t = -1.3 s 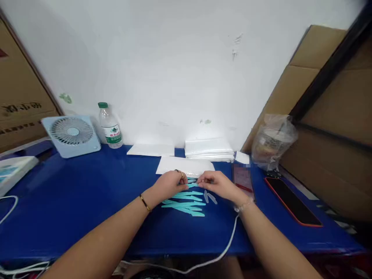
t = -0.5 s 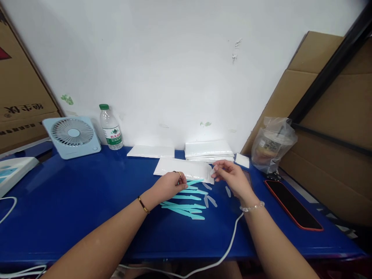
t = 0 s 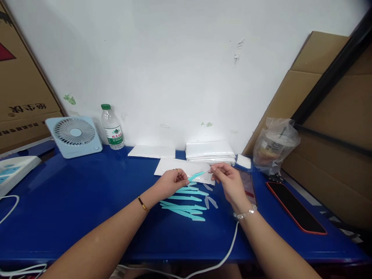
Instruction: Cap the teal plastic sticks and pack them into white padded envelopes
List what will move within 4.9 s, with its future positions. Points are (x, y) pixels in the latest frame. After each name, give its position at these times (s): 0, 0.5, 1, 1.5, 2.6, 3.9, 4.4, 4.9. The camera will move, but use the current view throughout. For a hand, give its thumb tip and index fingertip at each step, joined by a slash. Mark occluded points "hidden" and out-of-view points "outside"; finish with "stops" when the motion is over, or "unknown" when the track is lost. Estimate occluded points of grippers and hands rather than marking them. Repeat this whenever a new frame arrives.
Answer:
left hand: (190, 182)/(186, 182) (186, 190)/(186, 183) (188, 188)/(185, 188) (186, 184)/(183, 185) (188, 200)/(187, 202) (186, 187)/(185, 188) (187, 204)/(185, 205) (188, 190)/(187, 193)
right hand: (213, 167)/(211, 168) (208, 185)/(209, 187) (212, 173)/(208, 171) (207, 184)/(205, 184) (205, 195)/(204, 196) (213, 177)/(213, 177) (220, 188)/(220, 188) (208, 188)/(205, 187)

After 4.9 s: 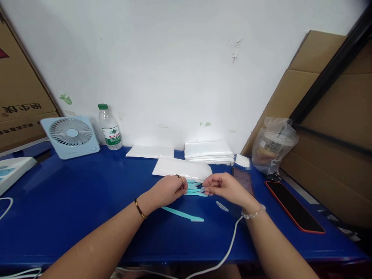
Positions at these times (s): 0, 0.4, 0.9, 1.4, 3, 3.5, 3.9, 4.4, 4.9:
white padded envelope: (183, 170) (183, 170) (183, 170) (183, 170) (183, 170) (183, 170) (183, 170) (184, 171) (189, 162)
bunch of teal plastic sticks: (193, 189) (193, 189) (193, 189) (193, 189) (188, 195) (174, 182) (164, 214) (224, 170) (241, 157)
teal plastic stick: (183, 214) (183, 214) (189, 206) (192, 201) hidden hidden hidden hidden hidden
clear plastic cap: (222, 206) (222, 206) (208, 202) (201, 203) hidden hidden hidden hidden hidden
left hand: (186, 190)/(186, 193) (187, 190)/(189, 187) (182, 206)/(183, 209) (180, 203)/(181, 207) (184, 198)/(185, 190) (191, 185)/(193, 182) unknown
right hand: (206, 189)/(203, 187) (206, 193)/(207, 186) (211, 205)/(212, 205) (206, 206)/(207, 207) (198, 198)/(192, 191) (171, 176)/(167, 161) (174, 203)/(171, 206) (220, 155)/(223, 159) (217, 156)/(218, 144)

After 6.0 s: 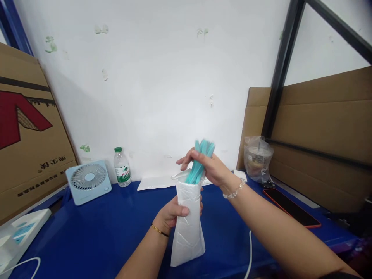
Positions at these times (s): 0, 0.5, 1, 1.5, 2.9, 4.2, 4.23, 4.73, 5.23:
white padded envelope: (188, 219) (188, 226) (187, 226) (194, 193) (170, 176) stops
white padded envelope: hidden hidden hidden hidden (206, 168) (178, 191) (178, 190) (173, 188) (166, 179)
bunch of teal plastic sticks: (199, 162) (198, 168) (192, 181) hidden hidden hidden hidden hidden hidden
bunch of teal plastic sticks: hidden hidden hidden hidden hidden (203, 205) (204, 205) (192, 208) (187, 213)
left hand: (187, 213)/(200, 194) (187, 208)/(199, 192) (181, 206)/(199, 188) (192, 195)/(196, 188) (151, 184)/(156, 182) (170, 173)/(161, 165) (170, 173)/(161, 165) (171, 163)/(157, 155) (169, 155)/(156, 145)
right hand: (193, 151)/(188, 163) (185, 173)/(179, 166) (189, 173)/(186, 177) (196, 159)/(197, 164) (192, 172)/(188, 165) (203, 188)/(197, 186) (203, 189)/(197, 187) (195, 203)/(188, 198) (193, 213)/(186, 203)

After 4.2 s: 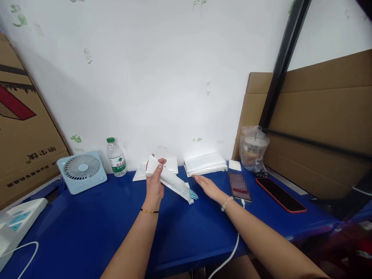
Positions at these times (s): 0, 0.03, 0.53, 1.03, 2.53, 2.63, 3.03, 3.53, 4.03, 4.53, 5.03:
white padded envelope: (170, 181) (171, 180) (164, 178) (155, 169) (166, 184) (166, 186) (156, 181) (134, 204) (128, 205) stops
bunch of teal plastic sticks: (193, 195) (194, 194) (184, 196) (179, 201) (187, 202) (187, 202) (187, 202) (187, 202) (195, 205) (198, 209) (198, 209)
teal plastic stick: hidden hidden hidden hidden hidden hidden (191, 181) (187, 192) (193, 172) (194, 186) (193, 187)
left hand: (161, 164)/(153, 156) (162, 163)/(153, 155) (161, 154)/(148, 145) (158, 145)/(145, 135) (143, 173)/(148, 169) (137, 175)/(140, 172) (137, 175)/(134, 174) (109, 195)/(83, 196) (206, 211)/(196, 193) (187, 185)/(189, 188) (193, 192)/(191, 191)
right hand: (196, 177)/(191, 176) (196, 178)/(191, 176) (188, 192)/(182, 187) (185, 201)/(180, 192) (193, 188)/(191, 187) (194, 187)/(192, 186) (198, 183)/(195, 183) (195, 191)/(194, 193) (205, 176)/(202, 176) (203, 184)/(202, 186) (204, 195)/(203, 193)

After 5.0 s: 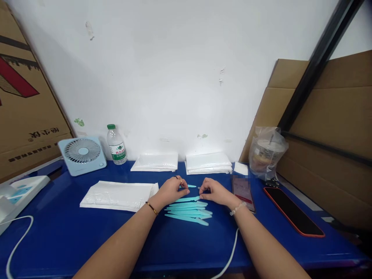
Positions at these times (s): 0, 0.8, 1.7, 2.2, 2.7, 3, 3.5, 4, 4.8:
left hand: (188, 192)/(187, 191) (184, 194)/(185, 188) (187, 189)/(186, 191) (187, 194)/(186, 191) (186, 198)/(185, 200) (184, 195)/(183, 193) (190, 206)/(188, 205) (191, 214)/(189, 210) (192, 217)/(190, 214)
right hand: (200, 197)/(200, 195) (203, 204)/(203, 202) (197, 191)/(202, 196) (204, 193)/(205, 193) (203, 199)/(206, 201) (208, 204)/(210, 200) (203, 208)/(207, 206) (204, 196)/(206, 199) (206, 198)/(206, 202)

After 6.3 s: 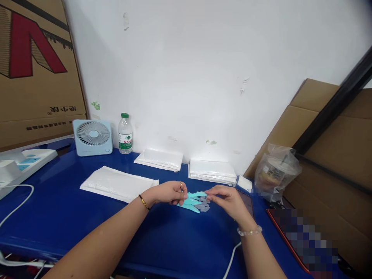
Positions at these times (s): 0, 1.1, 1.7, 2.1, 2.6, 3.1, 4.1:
teal plastic stick: (195, 195) (193, 191) (190, 184) stops
teal plastic stick: hidden hidden (179, 191) (187, 192) (190, 190) (191, 191) (190, 187)
left hand: (191, 197)/(186, 198) (189, 189)/(187, 189) (191, 223)/(197, 202) (180, 190)/(180, 191) (182, 189)/(181, 190) (184, 189)/(183, 190) (180, 193)/(180, 195)
right hand: (210, 197)/(206, 195) (203, 193)/(200, 191) (205, 190)/(203, 189) (205, 194)/(206, 195) (202, 193)/(203, 195) (201, 192)/(200, 193) (201, 197)/(203, 198)

